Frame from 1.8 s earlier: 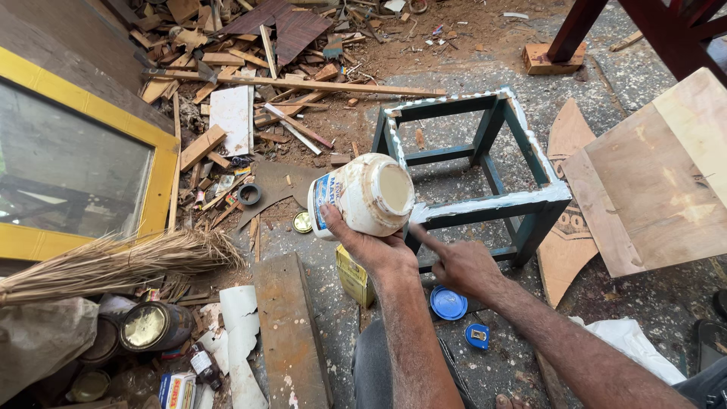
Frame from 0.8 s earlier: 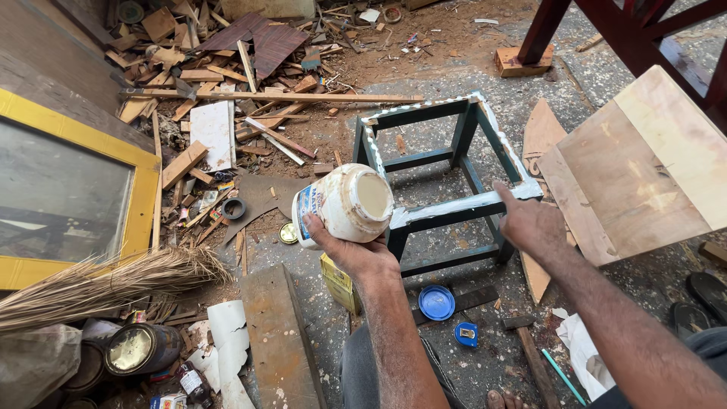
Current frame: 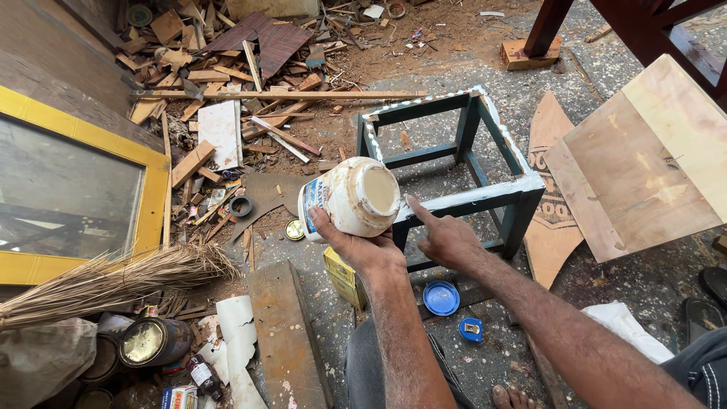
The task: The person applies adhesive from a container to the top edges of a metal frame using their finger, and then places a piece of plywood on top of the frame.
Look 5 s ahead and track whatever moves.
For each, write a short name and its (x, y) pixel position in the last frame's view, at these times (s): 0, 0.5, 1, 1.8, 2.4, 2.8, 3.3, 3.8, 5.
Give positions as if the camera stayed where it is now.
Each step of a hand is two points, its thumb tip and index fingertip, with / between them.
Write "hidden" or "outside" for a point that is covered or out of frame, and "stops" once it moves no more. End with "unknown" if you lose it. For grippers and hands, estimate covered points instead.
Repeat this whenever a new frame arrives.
white adhesive jar: (349, 200) (354, 197) (347, 199) (352, 199) (334, 201) (301, 213) (326, 202) stops
left hand: (314, 217)/(332, 196) (321, 216)/(338, 201) (314, 217)/(334, 200) (320, 215)/(333, 203) (299, 226)/(312, 207) (264, 237)/(284, 216) (293, 219)/(314, 212) (286, 220)/(308, 207) (293, 216)/(314, 205)
right hand: (422, 242)/(418, 195) (456, 243)/(466, 196) (435, 260)/(425, 214) (477, 233)/(493, 189) (439, 211)/(429, 190) (421, 145)/(384, 124) (418, 149)/(371, 141) (435, 194)/(385, 210) (431, 176)/(383, 180)

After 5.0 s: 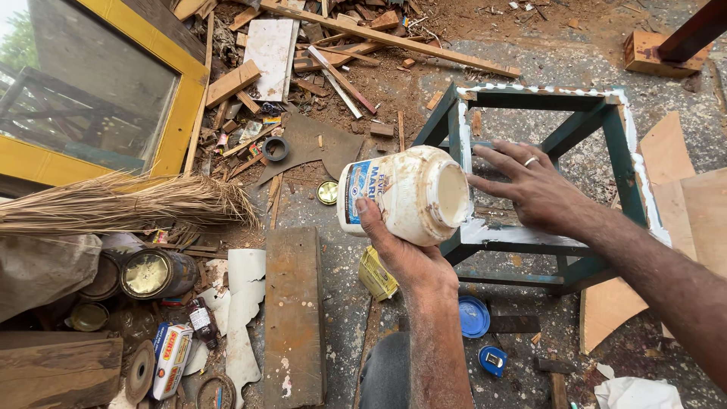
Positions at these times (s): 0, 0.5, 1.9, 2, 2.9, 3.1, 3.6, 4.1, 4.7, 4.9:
right hand: (527, 193)/(464, 179) (535, 169)/(471, 159) (504, 99)/(463, 76) (504, 101)/(464, 82) (516, 117)/(480, 100) (532, 119)/(507, 83) (566, 120)/(534, 90) (580, 122)/(558, 90) (624, 125)/(613, 104) (588, 127)/(585, 97)

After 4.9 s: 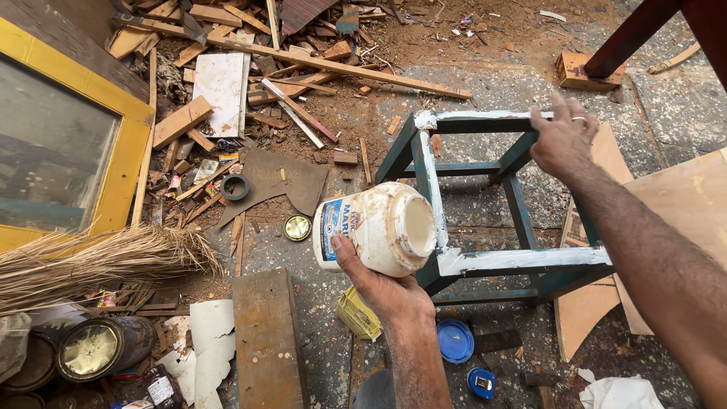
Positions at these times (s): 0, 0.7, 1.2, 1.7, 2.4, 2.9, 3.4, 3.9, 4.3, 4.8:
left hand: (338, 249)/(350, 232) (341, 245)/(351, 231) (341, 247)/(344, 231) (347, 244)/(346, 235) (347, 243)/(347, 233) (349, 242)/(349, 230) (352, 240)/(349, 230) (345, 242)/(346, 229) (343, 245)/(343, 230) (347, 248)/(343, 230)
right hand: (539, 143)/(533, 115) (580, 136)/(552, 114) (532, 145)/(494, 115) (583, 143)/(551, 112) (592, 156)/(559, 126) (589, 145)/(557, 126) (617, 163)/(566, 136) (622, 171)/(570, 144) (649, 207)/(593, 190) (669, 245)/(613, 220)

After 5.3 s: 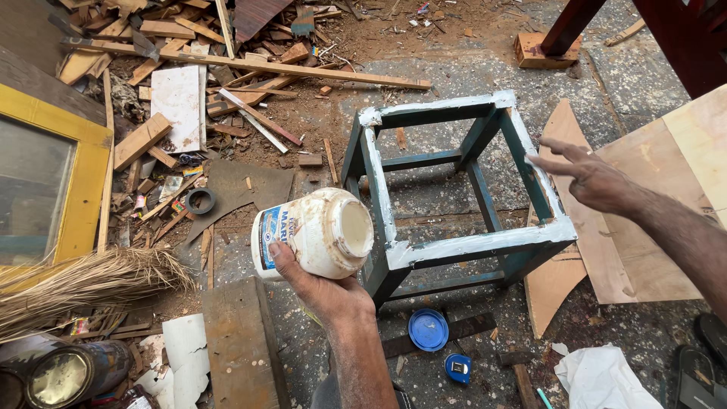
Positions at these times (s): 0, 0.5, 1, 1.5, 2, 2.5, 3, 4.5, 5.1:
white adhesive jar: (312, 234) (314, 235) (311, 239) (310, 240) (315, 239) (322, 240) (320, 248) (296, 256) (295, 243)
left hand: (280, 255)/(286, 239) (280, 256)/(288, 239) (276, 262)/(288, 244) (274, 265)/(281, 245) (281, 266)/(290, 248) (288, 273)/(302, 246) (287, 287)/(300, 250) (251, 297)/(279, 256) (255, 275)/(280, 252)
right hand: (584, 180)/(529, 160) (601, 237)/(561, 223) (603, 234)/(559, 228) (586, 205)/(545, 208) (617, 247)/(564, 220) (542, 278)/(555, 215) (435, 294)/(443, 231) (410, 189)/(365, 176) (420, 156)/(377, 116)

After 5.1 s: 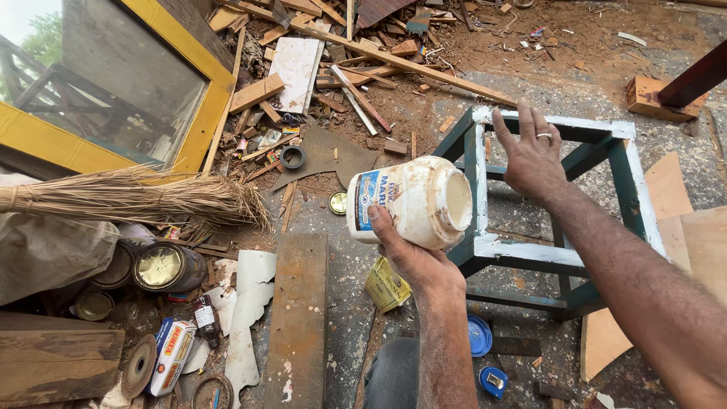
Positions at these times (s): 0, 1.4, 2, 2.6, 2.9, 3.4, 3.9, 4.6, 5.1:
white adhesive jar: (409, 202) (445, 213) (437, 226) (474, 232) (467, 230) (465, 230) (507, 240) (509, 242) (504, 238)
blue jar lid: (478, 336) hidden (471, 328) (551, 378) (554, 388) (588, 406) (598, 262) (599, 280) (587, 270)
left hand: (376, 217)/(384, 210) (408, 222)/(411, 213) (389, 244)/(415, 215) (427, 248)/(452, 216) (432, 251)/(437, 228) (448, 245)/(440, 225) (474, 253)/(479, 233) (495, 251)/(444, 247) (484, 249)/(445, 252)
right hand: (525, 163)/(495, 115) (494, 372)/(482, 352) (487, 328)/(476, 297) (561, 329)/(560, 231) (561, 337)/(548, 248) (578, 342)/(537, 277) (632, 202)/(629, 185) (583, 275)/(624, 214) (567, 276)/(598, 221)

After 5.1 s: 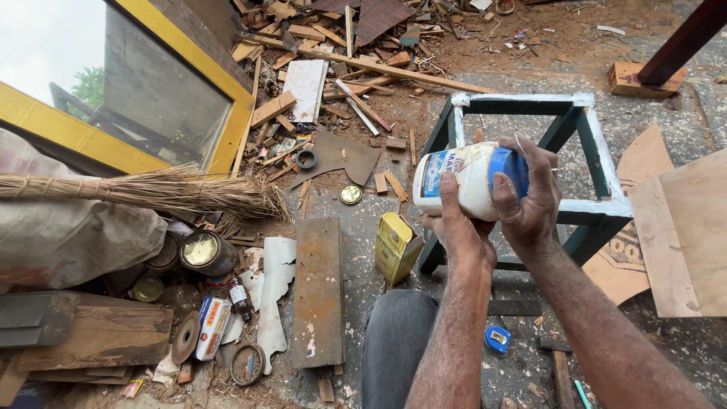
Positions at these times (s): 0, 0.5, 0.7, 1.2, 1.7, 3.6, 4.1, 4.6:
white adhesive jar: (468, 180) (478, 173) (520, 176) (547, 197) (553, 200) hidden hidden hidden
blue jar lid: (509, 174) (520, 172) (579, 167) (611, 177) (619, 179) hidden hidden hidden
square plywood panel: (685, 239) (685, 239) (685, 239) (685, 239) (685, 239) outside outside outside
left hand: (447, 182)/(429, 204) (462, 192)/(467, 170) (442, 187)/(480, 167) (505, 196)/(489, 160) (520, 209)/(488, 166) unknown
right hand: (498, 181)/(517, 141) (482, 197)/(531, 124) (532, 194)/(584, 114) (620, 186)/(638, 132) (631, 162)/(658, 114) outside outside outside

